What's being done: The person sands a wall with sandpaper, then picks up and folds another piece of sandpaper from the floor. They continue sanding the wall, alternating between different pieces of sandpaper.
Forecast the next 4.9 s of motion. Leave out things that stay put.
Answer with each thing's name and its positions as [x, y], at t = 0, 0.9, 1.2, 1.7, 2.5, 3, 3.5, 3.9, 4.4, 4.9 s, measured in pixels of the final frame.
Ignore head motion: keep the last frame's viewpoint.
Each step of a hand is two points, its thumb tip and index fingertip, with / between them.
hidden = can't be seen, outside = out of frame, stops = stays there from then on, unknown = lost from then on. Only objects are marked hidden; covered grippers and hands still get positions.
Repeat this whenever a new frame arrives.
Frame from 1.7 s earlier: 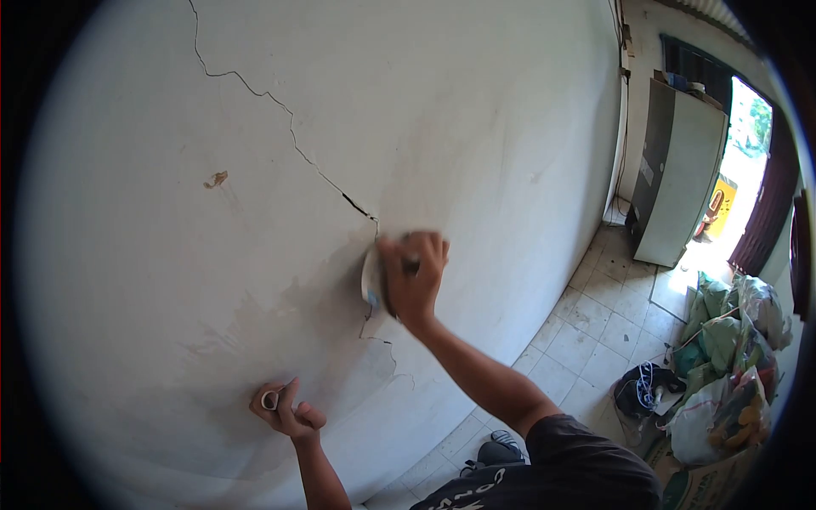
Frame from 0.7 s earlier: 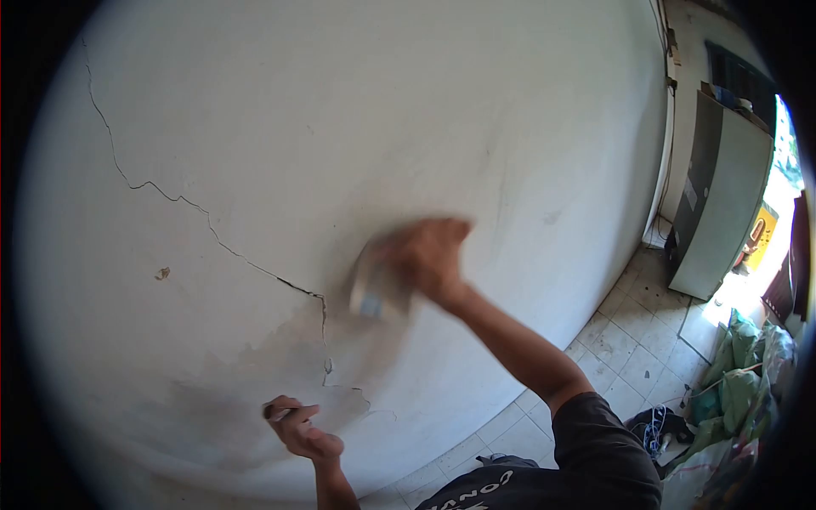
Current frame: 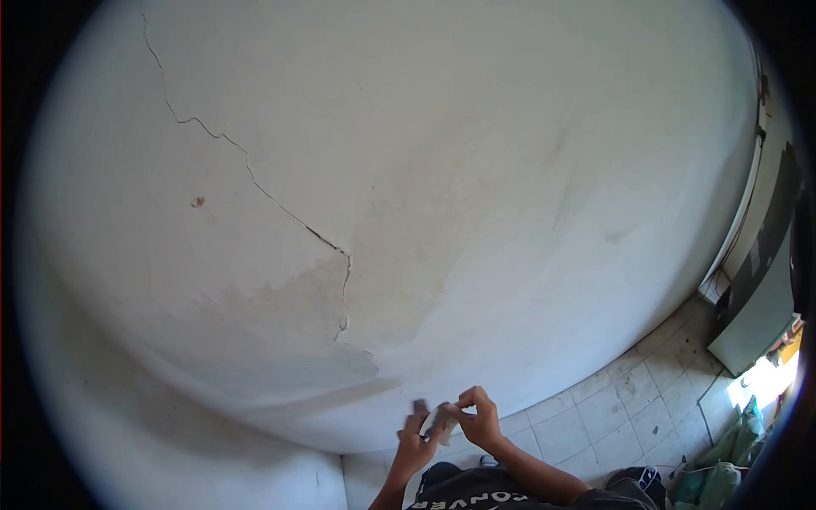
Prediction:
flat sandpaper sheet: [444, 422] [459, 408] [453, 413] [446, 404] [363, 345] [368, 345] [365, 344] [361, 348] [362, 347] [367, 343]
rolled piece of sandpaper: [420, 412] [409, 424] [402, 419] [371, 404] [280, 385] [289, 387] stops
left hand: [443, 426]/[433, 415] [407, 426]/[427, 438] [423, 432]/[422, 428] [381, 424]/[385, 414] [266, 408]/[290, 405] [271, 411]/[299, 406] [271, 408]/[303, 405] stops
right hand: [447, 409]/[462, 406] [473, 405]/[461, 407] [469, 410]/[454, 411] [444, 404]/[441, 400] [360, 356]/[350, 335] [355, 346]/[350, 328] [351, 344]/[349, 324] [350, 348]/[346, 329] [355, 351]/[347, 328] [364, 354]/[348, 322]

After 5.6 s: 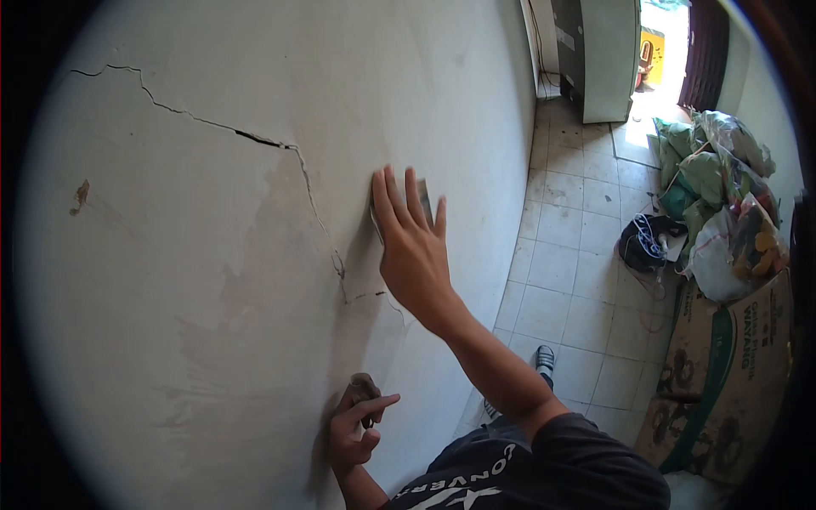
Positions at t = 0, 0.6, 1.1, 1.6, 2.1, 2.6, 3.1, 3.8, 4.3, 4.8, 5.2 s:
flat sandpaper sheet: [403, 210] [414, 288] [408, 315] [412, 303] [406, 314] [400, 326] [392, 330] [420, 272] [427, 263] [399, 269] [369, 330]
rolled piece of sandpaper: [363, 394] [361, 402] [361, 404] [353, 412] [340, 417] [336, 427] [346, 426] [328, 442] [324, 434] [300, 448] [297, 445]
left hand: [376, 435]/[392, 398] [369, 446]/[390, 405] [359, 448]/[391, 410] [344, 462]/[384, 420] [324, 462]/[374, 433] [330, 482]/[369, 442] [367, 476]/[378, 425] [336, 494]/[365, 443] [327, 490]/[364, 439] [283, 504]/[351, 460] [276, 496]/[335, 458]
right hand: [401, 233]/[386, 176] [407, 308]/[389, 268] [402, 332]/[395, 286] [403, 312]/[399, 268] [394, 313]/[387, 276] [387, 325]/[386, 291] [376, 330]/[379, 297] [406, 274]/[413, 240] [403, 266]/[410, 235] [389, 268]/[389, 231] [356, 322]/[355, 289]

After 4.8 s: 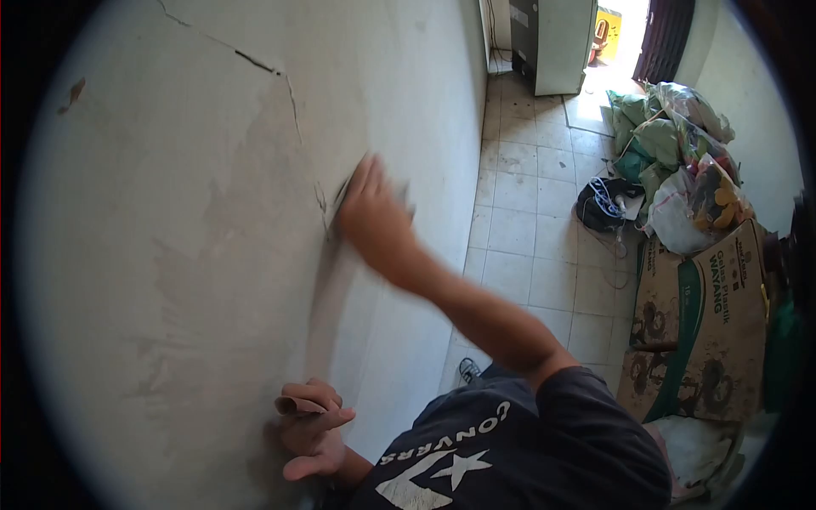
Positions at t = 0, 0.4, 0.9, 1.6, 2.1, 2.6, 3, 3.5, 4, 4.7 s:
flat sandpaper sheet: [379, 204] [354, 265] [400, 217] [402, 227] [402, 228] [389, 245] [405, 215] [415, 190] [394, 229] [395, 222]
rolled piece of sandpaper: [296, 407] [291, 407] [298, 409] [313, 397] [316, 396] [323, 373] [327, 369] [334, 360] [340, 355] [342, 348]
left hand: [288, 481]/[354, 413] [277, 475]/[336, 415] [287, 484]/[354, 416] [303, 473]/[365, 402] [304, 470]/[365, 398] [310, 438]/[365, 376] [325, 434]/[371, 377] [333, 420]/[379, 374] [332, 415]/[382, 370] [334, 407]/[382, 364]
right hand: [368, 205]/[367, 166] [339, 259]/[337, 220] [388, 219]/[386, 184] [389, 234]/[391, 197] [389, 233]/[389, 200] [386, 246]/[380, 208] [397, 214]/[397, 180] [408, 194]/[411, 166] [387, 227]/[373, 195] [384, 220]/[379, 184]

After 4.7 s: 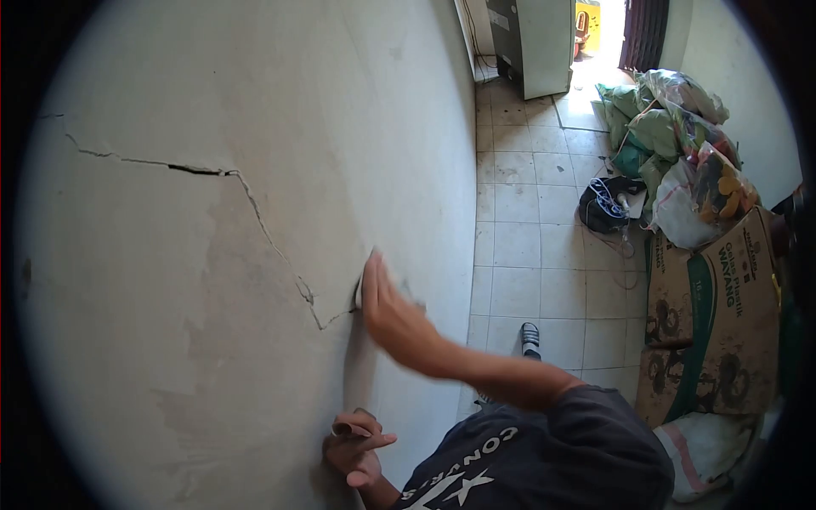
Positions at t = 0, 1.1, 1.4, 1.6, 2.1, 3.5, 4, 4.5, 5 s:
flat sandpaper sheet: [390, 293] [415, 219] [413, 223] [408, 235] [386, 275] [411, 210] [371, 282] [408, 192] [385, 268]
rolled piece of sandpaper: [351, 431] [334, 422] [335, 424] [331, 425] [336, 431] [359, 433] [367, 420] [366, 416] [359, 407]
left hand: [349, 488]/[391, 438] [330, 492]/[381, 429] [328, 495]/[381, 436] [327, 498]/[381, 441] [327, 498]/[384, 443] [340, 496]/[400, 439] [353, 487]/[405, 423] [351, 483]/[404, 426] [344, 466]/[399, 416]
right hand: [379, 290]/[368, 256] [409, 236]/[403, 206] [407, 237]/[405, 208] [405, 240]/[405, 207] [388, 278]/[377, 241] [410, 222]/[411, 197] [376, 296]/[368, 258] [404, 218]/[409, 196] [381, 269]/[372, 237]

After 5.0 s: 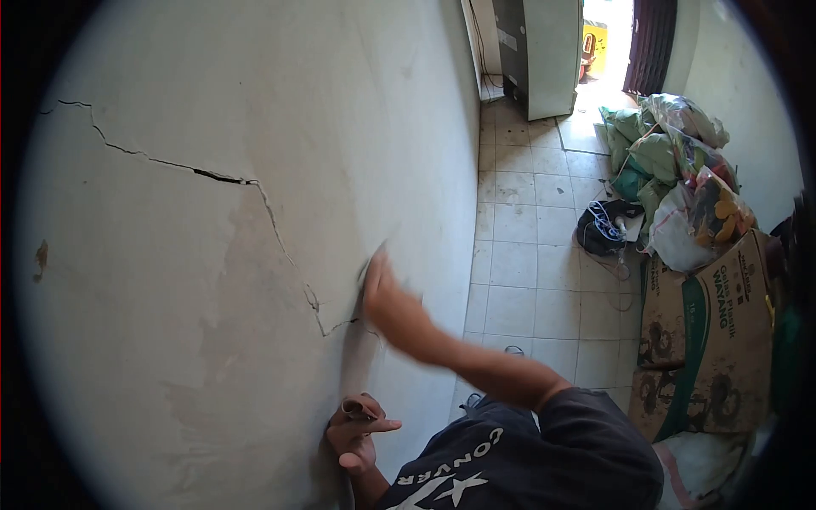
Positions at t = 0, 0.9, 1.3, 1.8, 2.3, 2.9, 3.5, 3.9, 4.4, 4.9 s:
flat sandpaper sheet: [386, 282] [415, 217] [416, 212] [407, 243] [384, 285] [388, 282] [403, 268] [404, 232] [354, 295] [391, 253]
rolled piece of sandpaper: [357, 412] [361, 412] [355, 412] [351, 414] [350, 408] [355, 406] [340, 429] [318, 467] [315, 394] [286, 398]
left hand: [341, 467]/[394, 423] [339, 467]/[397, 427] [330, 468]/[393, 432] [327, 470]/[389, 437] [319, 462]/[388, 435] [316, 462]/[391, 426] [317, 487]/[379, 452] outside/[366, 479] [340, 454]/[363, 393] [343, 452]/[320, 375]
right hand: [383, 282]/[376, 251] [409, 221]/[413, 205] [412, 219]/[414, 207] [399, 247]/[401, 234] [383, 291]/[383, 255] [382, 294]/[383, 257] [393, 300]/[393, 265] [390, 271]/[384, 242] [368, 304]/[337, 299] [384, 271]/[372, 252]

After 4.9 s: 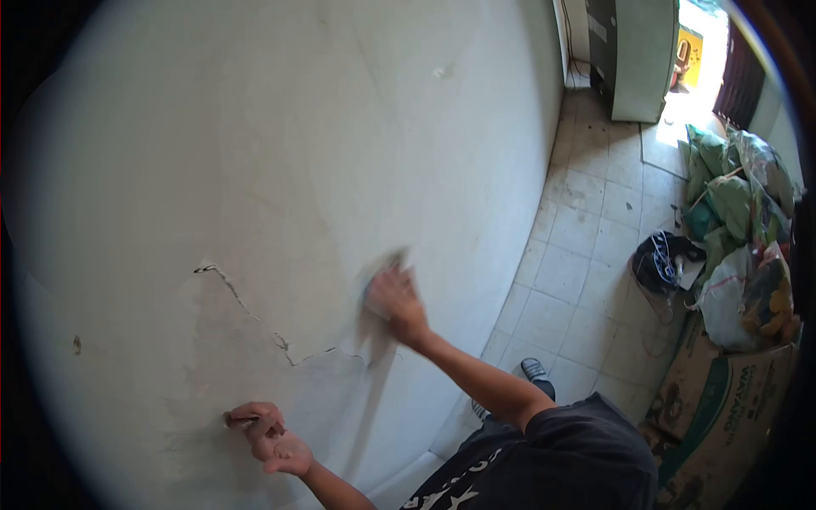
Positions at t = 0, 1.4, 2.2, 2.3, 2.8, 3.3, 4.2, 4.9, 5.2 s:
flat sandpaper sheet: [388, 286] [265, 124] [227, 142] [262, 391] [330, 396] [311, 426] [293, 427] [240, 392] [266, 421]
rolled piece of sandpaper: [240, 419] [264, 452] [300, 488] [298, 488] outside [326, 508] outside stops
left hand: [264, 467]/[274, 404] [283, 506]/[307, 447] outside/[337, 474] outside/[339, 473] outside/[342, 493] outside/[354, 488] outside stops
right hand: [378, 300]/[367, 282] [264, 184]/[231, 133] [238, 262]/[195, 246] [288, 377]/[260, 403] [348, 380]/[322, 403] [327, 413]/[301, 433] [297, 390]/[272, 408] [278, 387]/[247, 407] [276, 395]/[254, 413]

